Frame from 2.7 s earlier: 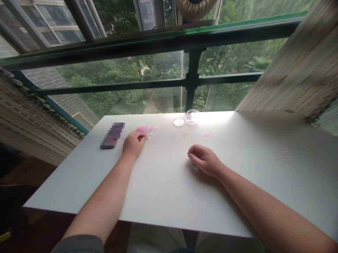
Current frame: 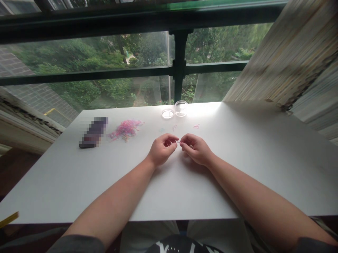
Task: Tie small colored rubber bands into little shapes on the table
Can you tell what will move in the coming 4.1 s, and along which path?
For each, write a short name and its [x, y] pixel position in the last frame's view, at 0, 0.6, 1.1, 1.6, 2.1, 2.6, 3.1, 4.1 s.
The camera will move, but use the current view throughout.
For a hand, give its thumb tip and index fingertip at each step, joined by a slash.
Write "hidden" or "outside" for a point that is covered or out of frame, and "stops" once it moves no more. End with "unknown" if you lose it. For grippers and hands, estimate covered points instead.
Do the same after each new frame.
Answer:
small pink rubber band: [178, 142] [178, 143] [178, 143] [178, 142] [178, 143] [178, 144] [178, 144] [173, 127]
left hand: [177, 144]/[178, 141] [176, 143]/[176, 143] [176, 143]/[176, 143] [175, 143]/[175, 143] [175, 142]/[175, 143] [177, 144]/[176, 145] [176, 144]/[175, 145] [172, 127]/[171, 127]
right hand: [181, 145]/[182, 146] [182, 145]/[182, 146] [183, 145]/[183, 147] [183, 145]/[183, 147] [183, 145]/[183, 147] [183, 145]/[183, 148] [183, 145]/[183, 148] [186, 138]/[185, 140]

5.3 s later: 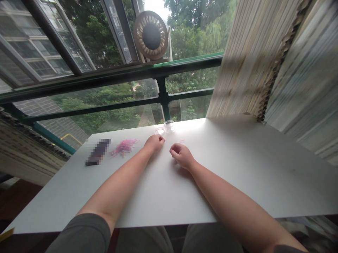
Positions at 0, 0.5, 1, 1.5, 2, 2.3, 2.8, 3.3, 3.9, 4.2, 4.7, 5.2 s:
small pink rubber band: [164, 141] [163, 144] [165, 145] [166, 143] [165, 139] [163, 139] [166, 156] stops
left hand: [164, 141]/[163, 142] [163, 144]/[163, 145] [165, 146]/[163, 144] [167, 144]/[166, 142] [165, 141]/[166, 140] [163, 140]/[163, 141] [166, 155]/[166, 157] stops
right hand: [172, 152]/[171, 153] [172, 152]/[171, 153] [172, 152]/[171, 153] [172, 152]/[171, 153] [172, 152]/[171, 154] [172, 152]/[171, 153] [166, 159]/[168, 158] [167, 158]/[169, 159] [168, 158]/[169, 159] [169, 159]/[169, 160] [169, 157]/[169, 159] [166, 159]/[168, 158]

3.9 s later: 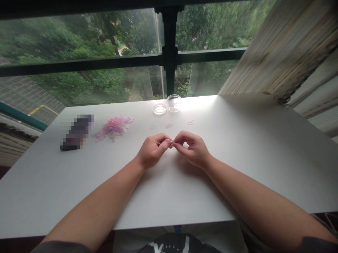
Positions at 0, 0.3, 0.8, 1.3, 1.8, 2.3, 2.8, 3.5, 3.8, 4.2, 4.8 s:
small pink rubber band: [172, 143] [173, 143] [172, 142] [172, 143] [173, 140] [174, 142] [173, 142] [165, 131] [167, 123] [169, 127] [169, 127]
left hand: [170, 142]/[173, 145] [173, 144]/[171, 147] [171, 142]/[171, 145] [171, 144]/[172, 145] [170, 143]/[171, 144] [173, 146]/[173, 144] [170, 142]/[169, 144] [164, 132]/[164, 132] [166, 122]/[166, 122] [157, 122]/[158, 121] [96, 127]/[100, 124]

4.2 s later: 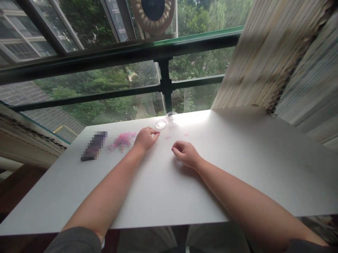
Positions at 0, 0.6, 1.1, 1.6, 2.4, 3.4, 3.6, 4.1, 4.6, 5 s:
left hand: [159, 134]/[160, 134] [110, 141]/[113, 138] [120, 150]/[122, 147] [124, 150]/[124, 150] [118, 145]/[119, 148] [124, 144]/[124, 146] [124, 145]/[123, 146] [125, 143]/[123, 145] [125, 143]/[124, 144] [122, 143]/[124, 142]

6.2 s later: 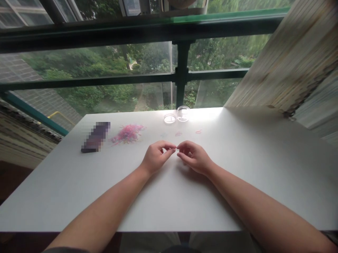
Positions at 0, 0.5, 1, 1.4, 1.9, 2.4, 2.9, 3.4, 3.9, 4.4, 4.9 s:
small light blue rubber band: [176, 149] [177, 150] [176, 151] [176, 152] [176, 151] [176, 153] [176, 153] [177, 153] [176, 153] [170, 148] [162, 134]
left hand: [174, 150]/[176, 149] [174, 151]/[176, 149] [174, 152]/[175, 151] [173, 153]/[174, 151] [176, 155]/[175, 151] [175, 154]/[175, 153] [175, 155]/[175, 153] [175, 155]/[175, 153] [175, 155]/[174, 154] [169, 149]/[170, 149] [161, 135]/[161, 135]

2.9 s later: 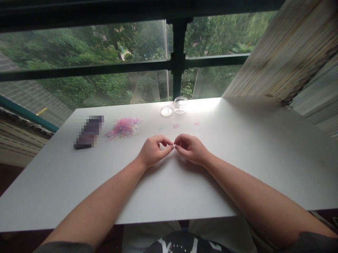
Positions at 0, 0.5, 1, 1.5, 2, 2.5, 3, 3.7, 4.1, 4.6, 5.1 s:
small light blue rubber band: [174, 145] [174, 146] [174, 146] [168, 141] [159, 127] [159, 128] [158, 131] [159, 126] [159, 127] [162, 130] [163, 129]
left hand: [173, 147]/[173, 146] [173, 147]/[173, 146] [173, 148]/[172, 147] [167, 142]/[167, 142] [158, 128]/[158, 128] [158, 132]/[158, 125] [157, 131]/[156, 132] [158, 124]/[158, 125] [157, 126]/[158, 127] [161, 130]/[161, 129] [162, 132]/[164, 127]

